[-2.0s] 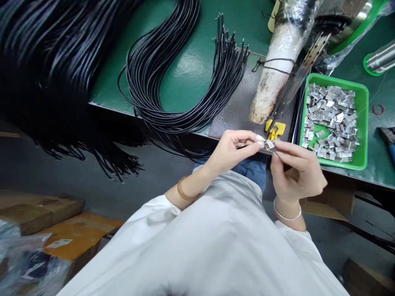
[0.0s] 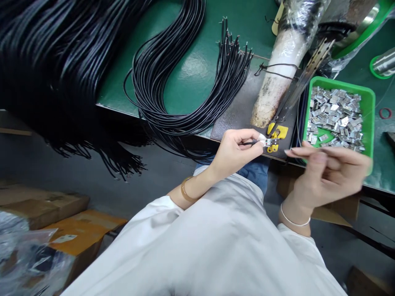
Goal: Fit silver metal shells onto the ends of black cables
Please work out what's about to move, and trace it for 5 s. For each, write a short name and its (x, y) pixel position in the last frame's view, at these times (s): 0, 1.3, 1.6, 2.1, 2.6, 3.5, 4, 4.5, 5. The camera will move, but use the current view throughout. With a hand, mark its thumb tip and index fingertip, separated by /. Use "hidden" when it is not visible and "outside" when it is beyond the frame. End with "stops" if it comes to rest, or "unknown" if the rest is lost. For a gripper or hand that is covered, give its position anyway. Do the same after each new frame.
tied bundle of black cables: (156, 109) (156, 109) (156, 109) (156, 109) (156, 109) (156, 109) (142, 96) (136, 96) (140, 108)
black cable: (249, 143) (256, 154) (250, 153) (246, 141) (248, 141) (253, 177) hidden hidden hidden
silver metal shell: (269, 142) (278, 155) (274, 149) (270, 138) (270, 137) (273, 172) hidden hidden hidden
thin solder wire: hidden (300, 116) (309, 125) (300, 117) hidden hidden hidden hidden hidden
left hand: (267, 144)/(265, 148) (272, 158)/(269, 158) (270, 154)/(270, 153) (265, 139)/(262, 143) (265, 139)/(265, 141) (261, 159)/(258, 155) (214, 112)/(208, 98) (198, 96)/(196, 98) (241, 126)/(240, 125)
right hand: (310, 149)/(324, 143) (282, 147)/(287, 146) (304, 148)/(314, 140) (270, 148)/(273, 149) (271, 148)/(272, 146) unknown

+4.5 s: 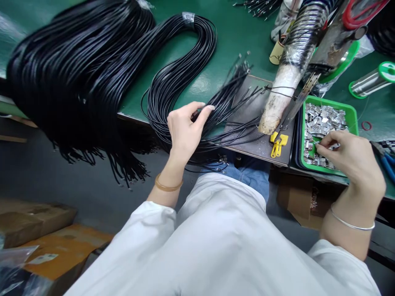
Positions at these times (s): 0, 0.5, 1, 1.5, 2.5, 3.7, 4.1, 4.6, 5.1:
tied bundle of black cables: (162, 107) (164, 117) (167, 120) stops
black cable: hidden hidden (255, 168) (259, 155) (257, 151) (256, 146) stops
silver metal shell: hidden hidden hidden (280, 150) (290, 144) (273, 145) stops
thin solder wire: hidden hidden hidden (296, 122) (289, 131) hidden hidden hidden hidden
left hand: (213, 109)/(209, 110) (248, 134)/(246, 133) (261, 173)/(262, 174) (277, 158)/(269, 157) (267, 155)/(269, 153) (278, 148)/(270, 149) (272, 144)/(271, 147) (270, 147)/(269, 149) (271, 145)/(269, 150)
right hand: (321, 149)/(324, 148) (316, 146)/(321, 146) (327, 143)/(328, 144) (282, 156)/(281, 155) (301, 155)/(296, 150) (275, 155)/(278, 159) (274, 153)/(277, 155) (275, 154)/(278, 154) (276, 153)/(276, 151)

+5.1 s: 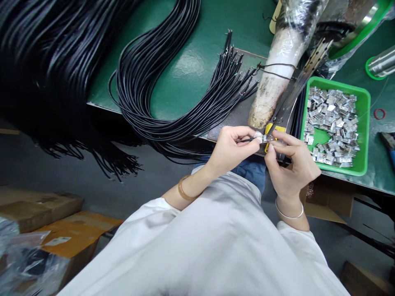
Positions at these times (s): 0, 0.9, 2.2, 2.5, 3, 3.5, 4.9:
black cable: (246, 140) (249, 150) (243, 146) (243, 143) (245, 146) (256, 159) (245, 144)
silver metal shell: (266, 138) (270, 147) (270, 144) (267, 139) (272, 144) (276, 157) (268, 140)
left hand: (264, 141)/(261, 145) (265, 151)/(265, 152) (262, 145)/(264, 145) (262, 142)/(264, 142) (264, 145)/(266, 147) (269, 164)/(270, 163) (266, 140)/(261, 145)
right hand: (269, 149)/(269, 147) (276, 147)/(279, 146) (298, 154)/(312, 148) (272, 145)/(275, 147) (275, 150)/(279, 151) (278, 148)/(282, 148) (267, 153)/(271, 157)

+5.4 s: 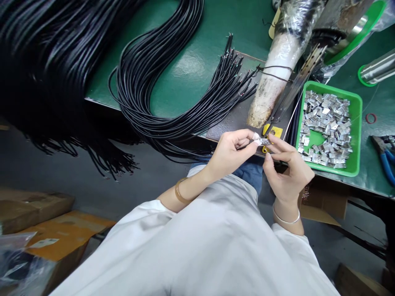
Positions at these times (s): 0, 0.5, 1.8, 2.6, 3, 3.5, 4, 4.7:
black cable: (244, 145) (241, 157) hidden hidden hidden hidden hidden hidden
black cable: hidden hidden (235, 189) (244, 150) (244, 154) (245, 149) stops
silver metal shell: hidden hidden hidden (264, 148) (265, 150) (283, 141) (265, 150) (263, 153)
thin solder wire: (293, 117) hidden (331, 101) (287, 115) (288, 115) hidden hidden hidden
left hand: (261, 143)/(258, 147) (252, 158)/(253, 157) (238, 190)/(237, 197) (269, 160)/(258, 160) (266, 160)/(260, 159) (260, 152)/(261, 151) (261, 151)/(255, 152) (262, 154)/(255, 157)

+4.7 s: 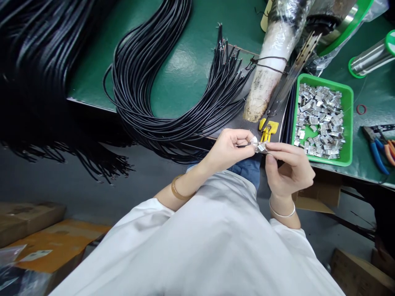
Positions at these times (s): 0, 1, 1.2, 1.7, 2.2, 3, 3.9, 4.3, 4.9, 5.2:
black cable: (243, 145) (241, 138) (240, 137) (243, 133) (243, 138) (243, 134) (242, 147) (241, 142) (244, 135) (243, 137)
silver metal shell: (261, 147) (262, 137) (261, 136) (264, 131) (264, 136) (263, 132) (260, 148) (263, 140) (265, 133) (264, 135)
left hand: (260, 148)/(254, 152) (267, 141)/(256, 147) (265, 140)/(257, 144) (265, 131)/(259, 138) (260, 138)/(259, 141) (260, 135)/(259, 139) (258, 154)/(253, 155) (258, 143)/(256, 149) (260, 135)/(258, 142) (260, 137)/(259, 142)
right hand: (268, 153)/(271, 153) (263, 148)/(266, 150) (263, 147)/(265, 150) (263, 144)/(263, 143) (264, 145)/(266, 144) (263, 142)/(265, 141) (261, 149)/(261, 150) (309, 153)/(330, 147) (266, 143)/(267, 143) (266, 146)/(269, 146)

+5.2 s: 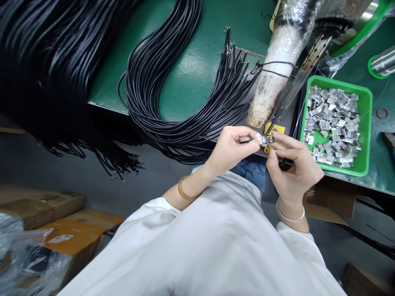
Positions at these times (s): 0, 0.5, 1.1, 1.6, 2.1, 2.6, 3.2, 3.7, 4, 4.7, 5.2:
black cable: (246, 141) (243, 148) (241, 144) (240, 142) (240, 144) (251, 158) (242, 146) (244, 138) (244, 142) (244, 162) (238, 164)
silver metal shell: (267, 141) (267, 148) (264, 142) (264, 142) (263, 141) (270, 156) (267, 142) (264, 137) (266, 139) (263, 162) (260, 163)
left hand: (263, 143)/(263, 147) (260, 148)/(260, 152) (258, 143)/(262, 144) (258, 141)/(260, 144) (257, 142)/(259, 145) (259, 158)/(267, 156) (263, 145)/(262, 147) (263, 137)/(258, 143) (262, 141)/(258, 146) (254, 166)/(254, 170) (250, 165)/(249, 172)
right hand: (270, 151)/(273, 152) (271, 150)/(271, 152) (271, 146)/(272, 149) (268, 150)/(269, 152) (268, 150)/(268, 153) (278, 145)/(281, 147) (281, 152)/(286, 150) (268, 144)/(268, 143) (268, 149)/(270, 148) unknown

